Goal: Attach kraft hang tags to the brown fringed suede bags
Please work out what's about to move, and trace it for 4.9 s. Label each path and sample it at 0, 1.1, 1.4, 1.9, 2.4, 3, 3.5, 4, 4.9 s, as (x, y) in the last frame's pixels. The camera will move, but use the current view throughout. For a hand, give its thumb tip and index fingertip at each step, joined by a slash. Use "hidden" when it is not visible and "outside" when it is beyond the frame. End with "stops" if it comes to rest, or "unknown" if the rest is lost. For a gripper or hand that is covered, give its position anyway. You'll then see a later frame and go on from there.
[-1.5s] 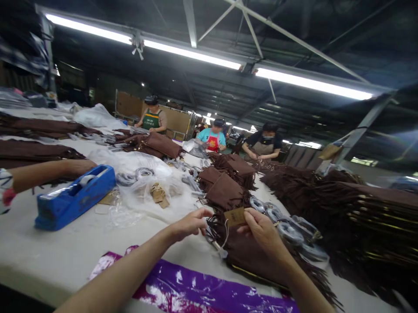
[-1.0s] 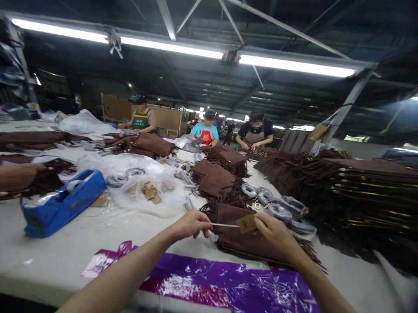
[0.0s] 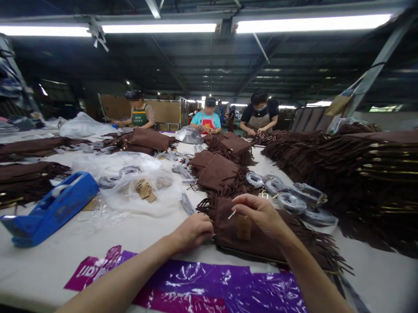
kraft hang tag with white string: (244, 228) (232, 226) (230, 226) hidden hidden hidden hidden hidden hidden
plastic-wrapped tassel: (187, 205) (173, 214) (167, 220) (167, 219) (167, 218) (166, 217) (174, 216) (166, 219) (169, 221)
left hand: (212, 235)/(210, 239) (209, 233)/(206, 234) (203, 229)/(206, 232) (197, 229)/(204, 229) (196, 225)/(205, 222) (193, 226)/(195, 229) (199, 232)/(200, 237) (197, 218)/(197, 221) (201, 224)/(203, 227)
right hand: (234, 209)/(232, 207) (225, 217)/(226, 219) (220, 216)/(223, 219) (213, 217)/(215, 219) (209, 222)/(208, 226) (206, 225)/(204, 220) (206, 225)/(204, 219) (204, 221)/(204, 229) (207, 219)/(210, 231)

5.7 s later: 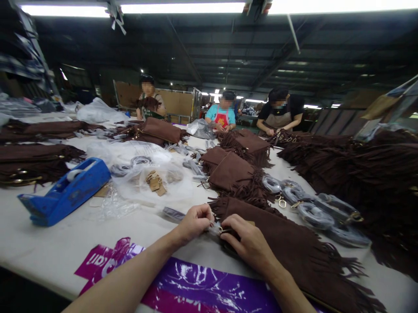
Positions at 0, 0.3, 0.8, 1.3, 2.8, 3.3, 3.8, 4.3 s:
kraft hang tag with white string: hidden hidden hidden (218, 227) (198, 212) stops
left hand: (208, 226)/(210, 224) (207, 223)/(207, 219) (213, 227)/(215, 221) (221, 237)/(225, 207) (90, 204)/(98, 200) (29, 222)/(41, 216) (59, 226)/(74, 209) (118, 218)/(126, 203)
right hand: (223, 234)/(221, 232) (228, 236)/(225, 233) (236, 233)/(234, 234) (228, 223)/(223, 227) (125, 259)/(128, 268) (86, 221)/(80, 226) (77, 223)/(76, 229) (80, 191)/(91, 195)

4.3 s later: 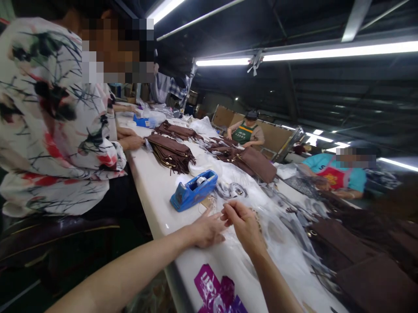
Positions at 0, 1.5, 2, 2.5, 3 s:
left hand: (225, 239)/(233, 228) outside outside outside outside

